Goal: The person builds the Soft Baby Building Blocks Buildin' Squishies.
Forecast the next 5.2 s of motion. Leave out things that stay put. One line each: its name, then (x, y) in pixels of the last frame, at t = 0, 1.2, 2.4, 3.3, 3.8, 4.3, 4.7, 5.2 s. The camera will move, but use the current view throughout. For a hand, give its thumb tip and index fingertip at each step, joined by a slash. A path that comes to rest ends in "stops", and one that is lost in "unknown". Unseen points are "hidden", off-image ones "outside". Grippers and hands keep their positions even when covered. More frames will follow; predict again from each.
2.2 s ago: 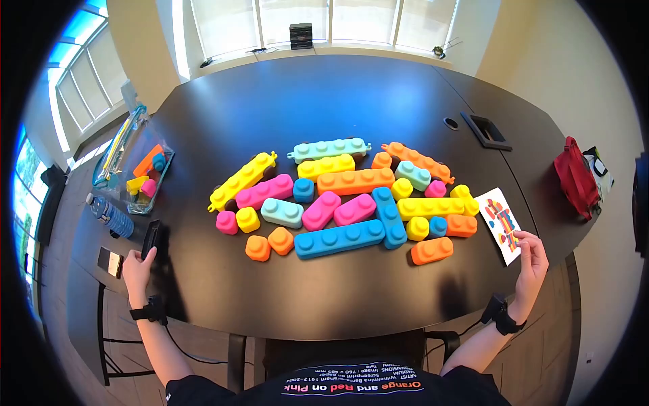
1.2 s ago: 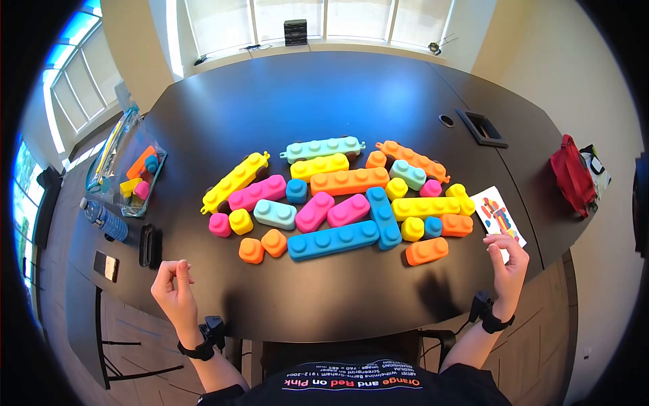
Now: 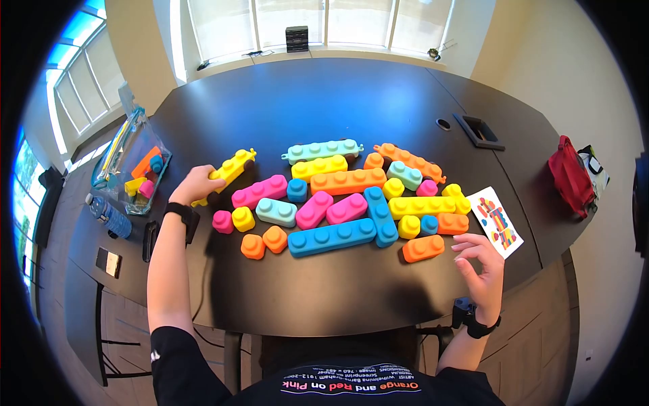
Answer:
yellow wheeled base block: (224, 175) (344, 275) stops
pink single-stud block: (223, 221) (223, 221) (224, 222) (308, 275) (307, 273) stops
left hand: (223, 183)/(215, 176) (306, 295)/(314, 264) (222, 231)/(224, 203) (310, 287)/(313, 264) (310, 284)/(311, 261) (309, 284)/(308, 261) (272, 229)/(269, 214) (249, 201)/(242, 185)
right hand: (454, 258)/(461, 255) (392, 282)/(384, 264) (386, 275)/(380, 262) stops

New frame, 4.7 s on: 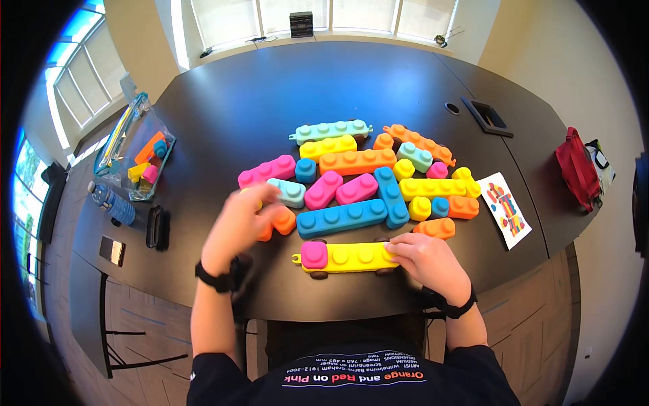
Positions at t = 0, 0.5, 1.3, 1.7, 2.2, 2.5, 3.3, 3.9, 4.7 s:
pink three-stud block: (267, 171) (268, 169) (372, 237) (365, 251) (365, 253) (364, 253) (365, 248) stops
yellow single-stud block: (250, 199) (250, 199) (250, 199) (250, 199) (250, 199) (250, 199) (250, 199) (292, 205) (332, 249)
left hand: (280, 209)/(278, 194) (256, 182)/(249, 166) (333, 258)/(331, 214) (313, 264)/(316, 241) (318, 264)/(318, 242) (317, 264)/(316, 241) (268, 217)/(266, 197) (290, 218)/(291, 187) (334, 262)/(342, 231)
right hand: (395, 255)/(388, 245) (394, 256)/(389, 245) (399, 252)/(395, 218) (390, 267)/(381, 235) (384, 259)/(376, 236) (383, 260)/(374, 236) (395, 254)/(391, 230) (389, 254)/(384, 230) (384, 256)/(380, 232)

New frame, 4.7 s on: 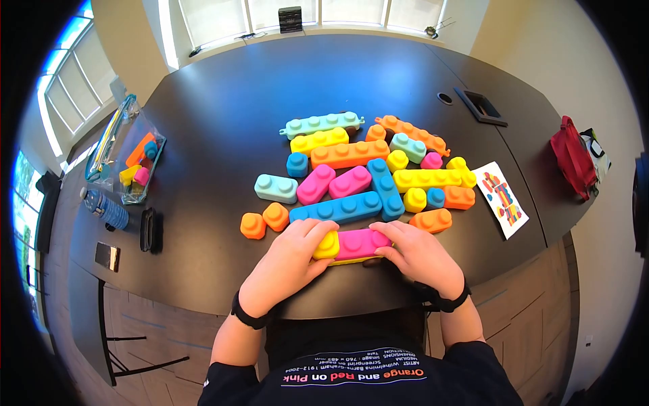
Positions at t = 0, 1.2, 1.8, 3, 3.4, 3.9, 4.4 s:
pink three-stud block: (355, 244) (352, 245) (354, 254) stops
mint two-stud block: (276, 189) (267, 174) (364, 229) (373, 240) stops
left hand: (329, 258)/(336, 226) (256, 187)/(256, 161) (329, 251)/(333, 203) (327, 253)/(329, 224) stops
right hand: (380, 250)/(375, 225) (377, 251)/(372, 219) (384, 243)/(382, 206) (381, 245)/(369, 222) (392, 242)/(390, 213) (391, 243)/(394, 220) (391, 242)/(394, 221)

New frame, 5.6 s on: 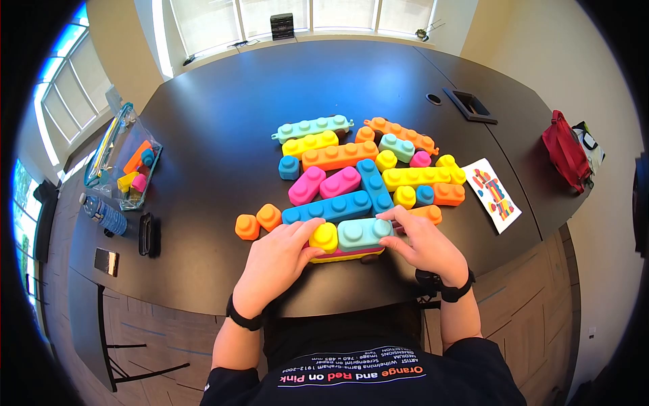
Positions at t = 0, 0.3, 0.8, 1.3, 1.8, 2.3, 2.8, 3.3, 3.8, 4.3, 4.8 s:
yellow wheeled base block: (336, 259) (335, 259) (336, 259) (334, 259) (325, 261) (332, 260) (319, 262) (319, 261) (340, 260) (331, 260) (262, 220)
pink single-stud block: hidden hidden hidden (295, 246) (286, 246) (283, 247) (280, 248) (281, 248) hidden hidden hidden
pink three-stud block: (348, 254) (347, 254) (347, 254) (345, 253) (335, 255) (339, 255) (332, 255) (330, 255) (346, 254) (335, 254) (263, 204)
yellow single-stud block: (323, 238) (324, 238) (324, 238) (321, 239) (311, 239) (308, 241) (305, 241) (305, 241) (308, 241) (309, 243) (224, 213)
mint two-stud block: (364, 233) (364, 234) (364, 234) (363, 234) (353, 234) (353, 236) (354, 238) (352, 236) (354, 241) (347, 249) (268, 198)
orange single-stud block: (246, 226) (246, 226) (246, 226) (246, 226) (278, 201) (334, 229) (337, 231) (335, 232) (333, 231) (336, 232) (240, 189)
orange single-stud block: (269, 217) (269, 217) (269, 217) (269, 217) (269, 217) (269, 217) (269, 217) (290, 181) (375, 214) (366, 227) (272, 173)
left hand: (319, 248)/(320, 219) (320, 248)/(319, 219) (320, 247)/(319, 218) (247, 224)/(243, 190) (278, 217)/(271, 184) (328, 245)/(329, 207) (263, 218)/(265, 184) (285, 197)/(296, 152) (336, 249)/(341, 188) (315, 256)/(315, 224) (243, 222)/(233, 186)
right hand: (379, 238)/(382, 216) (379, 239)/(383, 218) (380, 241)/(381, 216) (379, 241)/(376, 215) (369, 242)/(366, 215) (362, 244)/(357, 216) (365, 243)/(360, 217) (364, 240)/(359, 208) (376, 232)/(378, 194) (367, 244)/(367, 209) (392, 239)/(392, 200)

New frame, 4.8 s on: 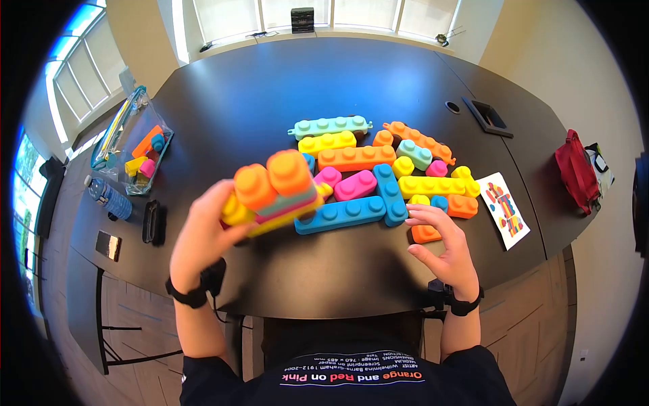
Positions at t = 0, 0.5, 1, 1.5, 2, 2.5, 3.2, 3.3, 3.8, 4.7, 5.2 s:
yellow wheeled base block: (276, 220) (251, 186) (256, 188) (258, 194) stops
pink three-stud block: (284, 211) (259, 171) (265, 175) (261, 181) stops
yellow single-stud block: (235, 210) (232, 172) stops
mint two-stud block: (287, 202) (262, 158) (266, 161) stops
orange single-stud block: (255, 187) (243, 147) stops
orange single-stud block: (289, 173) (263, 134) stops
mint wheeled base block: (330, 126) (330, 126) (330, 126) (330, 126) (330, 126) (339, 124) (372, 131) (364, 190) (351, 250) stops
left hand: (254, 221)/(247, 183) (243, 179)/(233, 154) (243, 183)/(234, 155) (245, 180)/(234, 158) (288, 177)/(286, 159) (327, 120)/(331, 112) (344, 144)/(353, 117) (337, 207)/(349, 172) (329, 262)/(339, 234) (325, 159)/(325, 149) (326, 144)/(322, 133)
right hand: (405, 249)/(410, 210) (403, 246)/(403, 221) (404, 250)/(405, 227) (413, 250)/(414, 228) (444, 238)/(447, 225) (450, 237)/(453, 222) (440, 245)/(443, 231) (438, 245)/(441, 228) (393, 258)/(385, 241) (397, 252)/(391, 239) (396, 250)/(392, 232)

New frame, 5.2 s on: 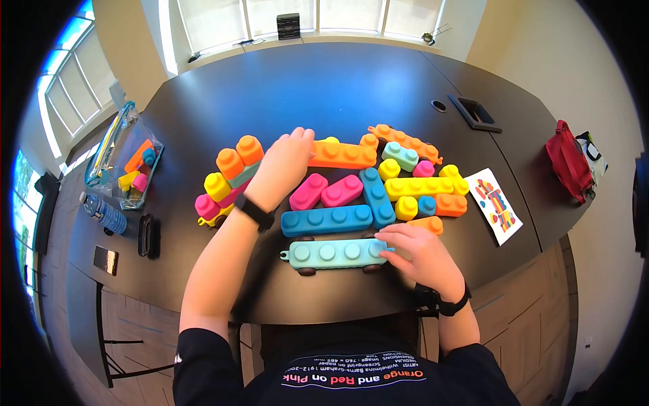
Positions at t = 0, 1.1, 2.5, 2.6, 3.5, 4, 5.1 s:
orange four-stud block: (339, 154) (338, 250) stops
blue single-stud block: (292, 176) (292, 176) (295, 174) (296, 175) (297, 239) stops
left hand: (310, 151)/(306, 141) (300, 257)/(297, 240) (290, 174)/(293, 162) (289, 171)/(293, 162) (288, 246)/(290, 224) (308, 260)/(305, 231) (315, 175)/(310, 145)

